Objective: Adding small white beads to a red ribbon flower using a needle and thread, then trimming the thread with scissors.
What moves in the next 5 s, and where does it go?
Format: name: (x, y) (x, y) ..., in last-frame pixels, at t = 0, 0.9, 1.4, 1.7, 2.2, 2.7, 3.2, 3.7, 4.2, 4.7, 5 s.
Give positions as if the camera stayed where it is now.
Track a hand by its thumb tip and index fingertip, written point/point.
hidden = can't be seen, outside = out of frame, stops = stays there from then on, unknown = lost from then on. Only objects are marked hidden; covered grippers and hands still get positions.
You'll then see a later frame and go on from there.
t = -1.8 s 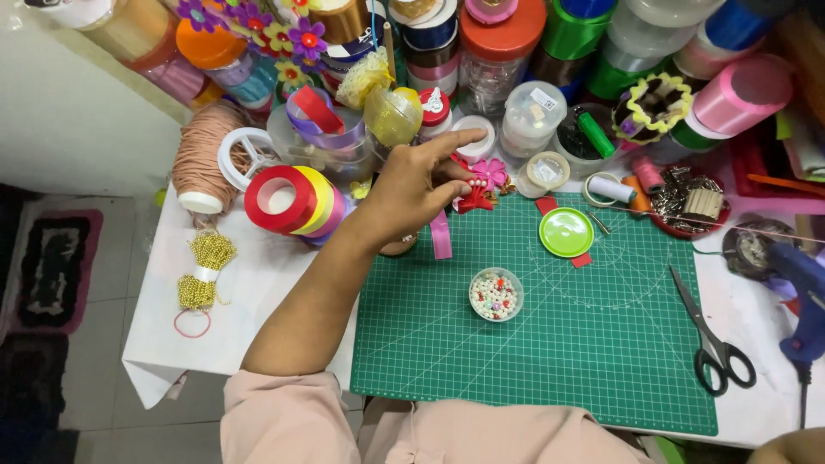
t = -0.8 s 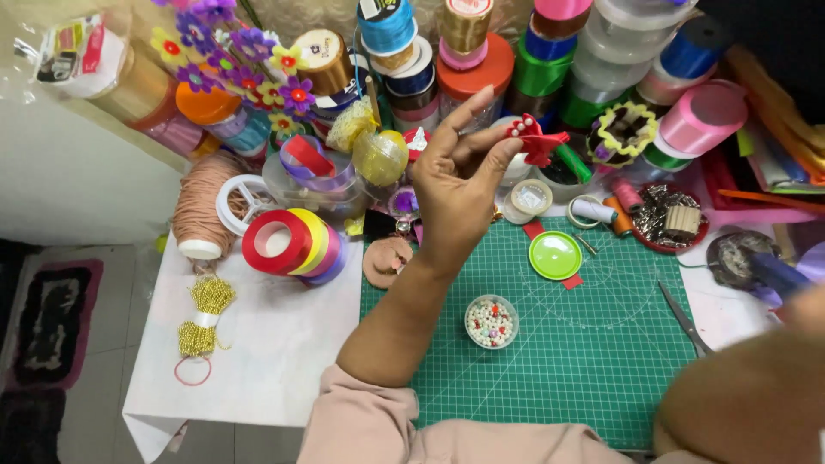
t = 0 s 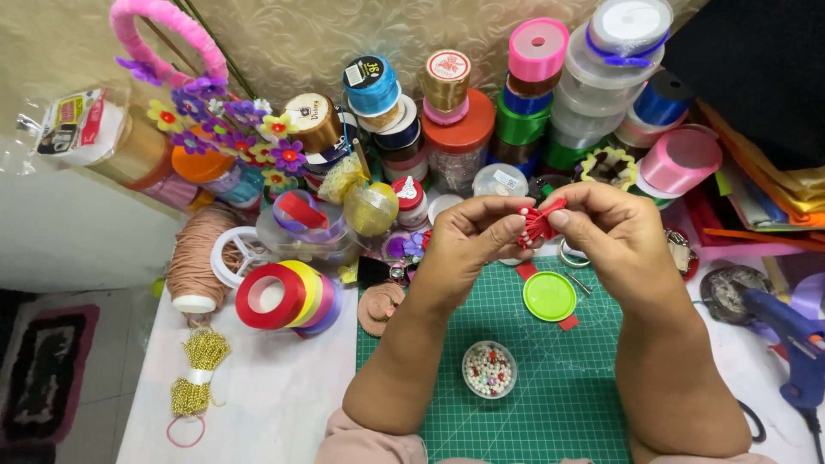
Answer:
red ribbon flower with white beads: (539, 222) (509, 187) (527, 196) (525, 195) (525, 194) (526, 195) (530, 194) (529, 191) (526, 190) (530, 190) (533, 190)
sewing needle with thread: hidden (535, 229) (519, 214) (522, 215) (520, 214) (521, 214) (523, 215) (523, 212) (521, 212) hidden hidden
left hand: (521, 214)/(528, 197) (495, 200)/(496, 178) (505, 205)/(503, 188) (505, 209)/(502, 192) (506, 209)/(500, 196) (507, 209)/(502, 197) (507, 209)/(503, 196) (501, 206)/(503, 194) (504, 200)/(501, 190) (507, 202)/(508, 191) (509, 204)/(510, 192)
right hand: (548, 209)/(537, 204) (554, 235)/(547, 234) (538, 224)/(527, 210) (534, 217)/(532, 212) (531, 217)/(529, 211) (532, 216)/(528, 211) (529, 214)/(531, 212) (532, 210)/(531, 215) stops

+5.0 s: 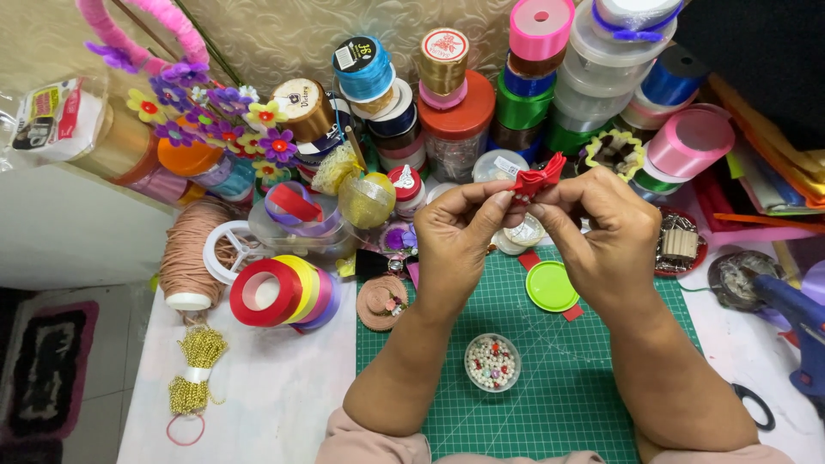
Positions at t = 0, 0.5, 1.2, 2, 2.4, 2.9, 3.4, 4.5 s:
left hand: (512, 194)/(513, 180) (510, 193)/(513, 182) (512, 191)/(512, 178) (511, 196)/(512, 184) (514, 201)/(514, 190) (515, 199)/(506, 185) (509, 200)/(457, 163) (500, 205)/(445, 183)
right hand: (531, 196)/(538, 200) (532, 197)/(535, 201) (534, 193)/(537, 201) (523, 204)/(535, 205) (521, 213)/(534, 210) (535, 208)/(539, 206) (529, 202)/(534, 202) (526, 202)/(532, 210)

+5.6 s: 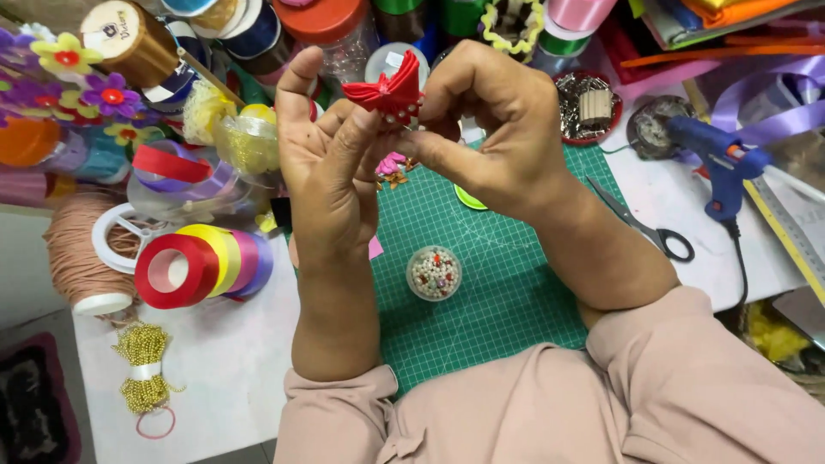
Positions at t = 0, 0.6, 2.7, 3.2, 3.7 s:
red ribbon flower with white beads: (388, 95) (404, 122) (390, 130) (390, 124) (427, 152)
left hand: (369, 115)/(319, 59) (374, 132)/(291, 70) (338, 142)/(190, 76) (338, 137)/(218, 68) (396, 151)/(306, 53)
right hand: (390, 140)/(434, 119) (389, 171)/(434, 78) (725, 175)/(716, 166) unknown

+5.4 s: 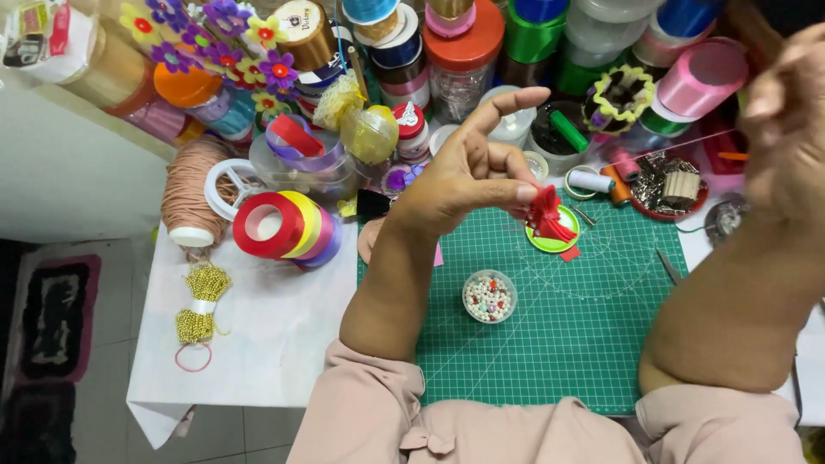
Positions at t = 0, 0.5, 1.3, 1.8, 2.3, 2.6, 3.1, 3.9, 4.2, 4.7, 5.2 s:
red ribbon flower with white beads: (548, 214) (396, 169) (533, 132) (535, 121) (538, 117) (534, 123) (542, 136) (552, 196) (558, 203) (570, 211) (548, 170)
sewing needle with thread: (735, 130) (679, 130) (574, 131) (524, 148) (537, 143) (544, 140) (553, 133) (545, 165) (555, 167) (553, 165) (549, 151)
left hand: (534, 194)/(542, 97) (379, 158)/(415, 55) (511, 130)/(480, 69) (515, 124)/(476, 73) (540, 144)/(538, 122) (539, 150)/(537, 144) (540, 161)/(542, 158) (550, 186)/(552, 185) (559, 187)/(561, 185) (564, 190)/(556, 199) (544, 143)/(546, 147)

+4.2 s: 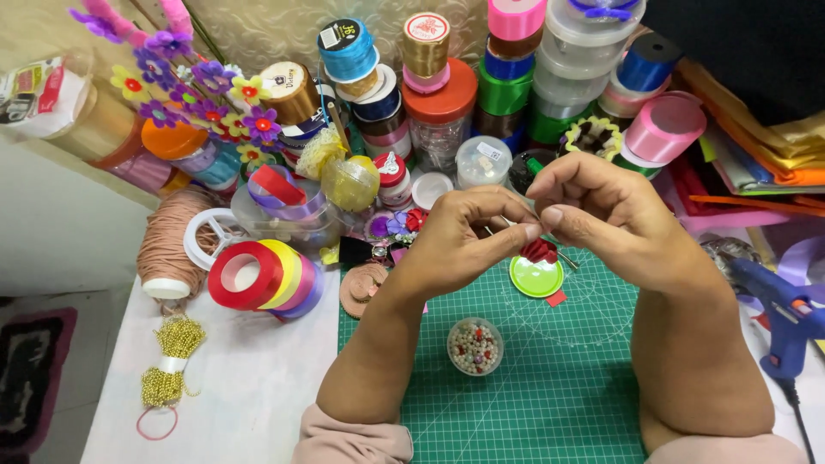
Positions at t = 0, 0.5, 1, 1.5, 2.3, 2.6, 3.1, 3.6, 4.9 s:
red ribbon flower with white beads: (539, 249) (551, 257) (526, 217) (525, 208) (543, 214) (531, 217) (513, 226) (449, 226) (161, 298)
sewing needle with thread: (532, 214) (531, 211) (526, 198) (528, 184) (539, 193) (536, 192) hidden hidden hidden
left hand: (539, 233)/(541, 231) (544, 236)/(536, 245) (520, 190)/(522, 194) (521, 183)/(522, 185) (525, 210)/(527, 215) (536, 207)/(531, 206) (514, 197)/(516, 198) (436, 191)/(439, 191) (35, 281)/(49, 267)
right hand: (546, 213)/(534, 198) (539, 207)/(531, 190) (537, 203)/(530, 183) (529, 187)/(528, 195) (554, 177)/(555, 188) (542, 183)/(545, 195) (525, 182)/(538, 195) (495, 247)/(487, 247) (437, 297)/(437, 296)

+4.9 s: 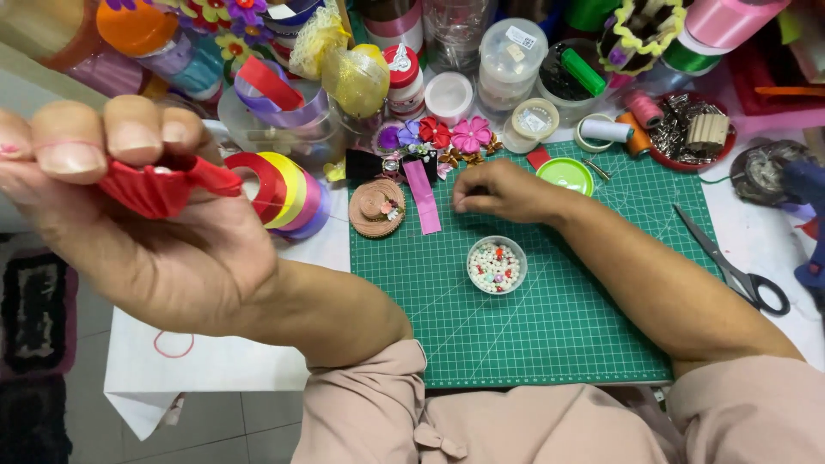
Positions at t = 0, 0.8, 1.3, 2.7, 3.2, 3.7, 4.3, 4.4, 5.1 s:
red ribbon flower with white beads: (161, 184) (206, 71) (480, 85) (555, 103) (548, 101) (541, 110) (548, 114) (550, 114) (544, 107)
sewing needle with thread: hidden (783, 36) hidden (589, 38) (591, 41) stops
left hand: outside/(3, 131) (116, 80)/(106, 59) (464, 24)/(466, 33) (562, 41)/(566, 42) (564, 39)/(566, 38) (558, 40)/(559, 41) (571, 40)/(570, 39) (573, 40)/(571, 39) (576, 46)/(562, 29)
right hand: (459, 212)/(459, 211) (809, 33)/(807, 42) outside (610, 56)/(602, 39) (606, 63)/(600, 33) (605, 62)/(596, 36) (608, 63)/(598, 32) (609, 63)/(598, 32) (615, 61)/(605, 36)

